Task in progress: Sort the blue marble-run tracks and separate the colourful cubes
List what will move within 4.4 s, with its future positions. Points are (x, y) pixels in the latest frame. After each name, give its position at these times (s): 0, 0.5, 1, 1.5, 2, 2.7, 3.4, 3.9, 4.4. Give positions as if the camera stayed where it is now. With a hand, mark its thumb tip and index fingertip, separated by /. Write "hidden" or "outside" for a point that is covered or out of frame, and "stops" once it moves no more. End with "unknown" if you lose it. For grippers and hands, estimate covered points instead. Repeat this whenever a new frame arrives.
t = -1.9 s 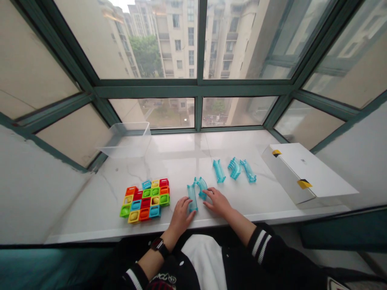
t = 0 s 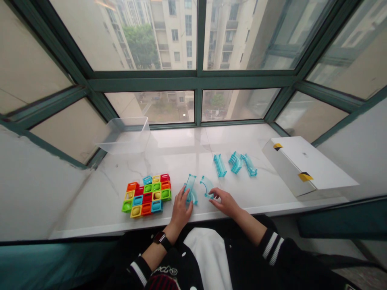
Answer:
curved translucent blue track: (207, 186) (210, 185) (208, 182) (220, 172) (238, 160) (237, 160) (236, 161) (237, 162) (238, 164)
left hand: (190, 201)/(190, 189) (188, 199)/(186, 188) (207, 192)/(205, 190) (220, 183)/(218, 184) (239, 171)/(240, 163) (238, 169)/(236, 160) (239, 169)/(235, 160) (236, 169)/(230, 159) (183, 186)/(182, 180)
right hand: (211, 200)/(210, 195) (215, 196)/(213, 194) (211, 197)/(211, 195) (226, 188)/(222, 186) (245, 169)/(242, 166) (242, 165)/(238, 163) (241, 166)/(238, 162) (241, 168)/(238, 161) (243, 174)/(243, 168)

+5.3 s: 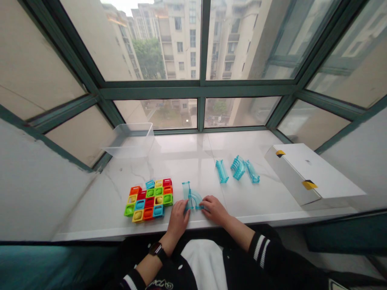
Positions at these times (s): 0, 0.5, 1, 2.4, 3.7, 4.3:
straight translucent blue track: (187, 196) (190, 196) (189, 196) (220, 168) stops
curved translucent blue track: (196, 199) (207, 192) (206, 193) (210, 185) stops
left hand: (188, 210)/(189, 201) (189, 209)/(191, 202) (189, 210)/(190, 204) (223, 185)/(220, 172) stops
right hand: (203, 210)/(199, 206) (213, 204)/(209, 201) (213, 207)/(209, 197) (227, 177)/(223, 173) stops

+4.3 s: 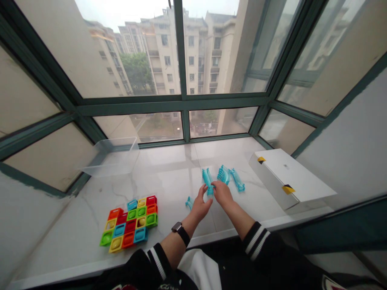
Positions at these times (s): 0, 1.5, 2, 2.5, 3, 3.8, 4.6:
curved translucent blue track: (189, 202) (189, 202) (189, 211) (188, 210) (188, 209) (217, 177) (228, 170)
left hand: (211, 200)/(205, 185) (182, 209)/(183, 199) (188, 222)/(186, 220) (187, 220)/(184, 214) (186, 219)/(183, 208) (179, 213)/(180, 205) (180, 212)/(180, 205)
right hand: (215, 188)/(210, 185) (213, 209)/(211, 207) (196, 225)/(192, 219) (196, 224)/(192, 217) (196, 223)/(192, 215) (227, 192)/(222, 181) (230, 178)/(229, 174)

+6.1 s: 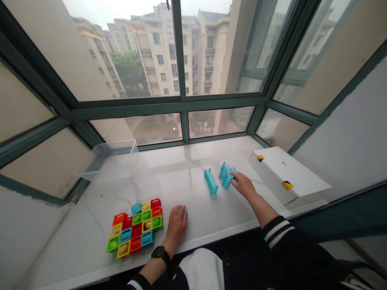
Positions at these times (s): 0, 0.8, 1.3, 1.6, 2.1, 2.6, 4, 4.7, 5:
block of colourful cubes: (136, 228) (136, 228) (136, 228) (138, 228) (144, 226) (180, 219) (178, 218) (174, 217) (173, 218)
green cube: (157, 223) (157, 223) (157, 223) (158, 223) (164, 221) (197, 218) (196, 216) (216, 202) (223, 197)
blue cube: (148, 238) (148, 238) (148, 238) (149, 238) (155, 236) (190, 232) (192, 234) (189, 231) (188, 231)
yellow cube: (147, 226) (147, 226) (147, 227) (148, 227) (155, 223) (189, 219) hidden (186, 218) (185, 218)
left hand: (185, 213)/(186, 207) (185, 215)/(187, 209) (160, 208)/(162, 201) (143, 217)/(137, 210) (149, 214)/(145, 208) (183, 209)/(179, 202) (195, 223)/(195, 208) (189, 221)/(190, 207) unknown
right hand: (232, 181)/(229, 175) (230, 207)/(228, 206) (230, 210)/(227, 209) (230, 210)/(227, 209) (230, 210)/(227, 209) (230, 210)/(227, 209) (202, 221)/(198, 220) (221, 203)/(220, 203) (228, 197)/(226, 198)

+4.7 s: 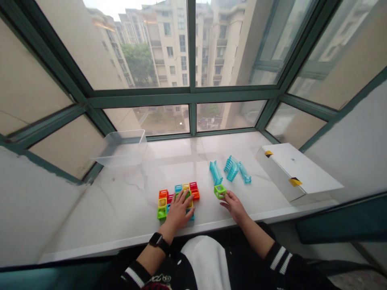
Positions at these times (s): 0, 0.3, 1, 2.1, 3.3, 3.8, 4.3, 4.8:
green cube: (220, 192) (227, 187) (222, 193) stops
blue cube: (192, 217) (191, 216) (188, 215) (188, 215) (205, 200) (205, 201) (239, 188) (236, 189)
right hand: (225, 193)/(223, 194) (232, 188)/(230, 189) (225, 193)/(226, 193) (216, 198)/(214, 192) (210, 203)/(212, 203) (205, 208)/(204, 194) (238, 192)/(240, 183) (236, 192)/(236, 184)

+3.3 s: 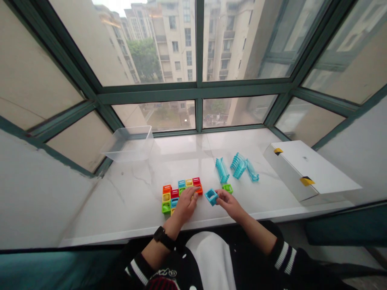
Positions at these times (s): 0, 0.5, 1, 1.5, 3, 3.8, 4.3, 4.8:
blue cube: (212, 197) (212, 197) (246, 186) (242, 186) stops
yellow cube: (193, 198) (193, 198) (193, 198) (193, 198) (193, 198) (193, 198) (193, 200) (204, 202)
red cube: hidden (183, 202) hidden hidden hidden hidden hidden (197, 204)
left hand: (197, 194)/(201, 189) (210, 205)/(207, 193) (191, 197)/(189, 188) (191, 197)/(190, 189) (190, 196)/(190, 189) (189, 197)/(190, 190) (187, 197)/(191, 194) (189, 198)/(191, 194)
right hand: (217, 199)/(218, 199) (211, 204)/(210, 190) (245, 190)/(247, 180) (242, 190)/(242, 181) (241, 189)/(240, 183) (229, 188)/(224, 184) (199, 211)/(192, 205) (211, 206)/(207, 205)

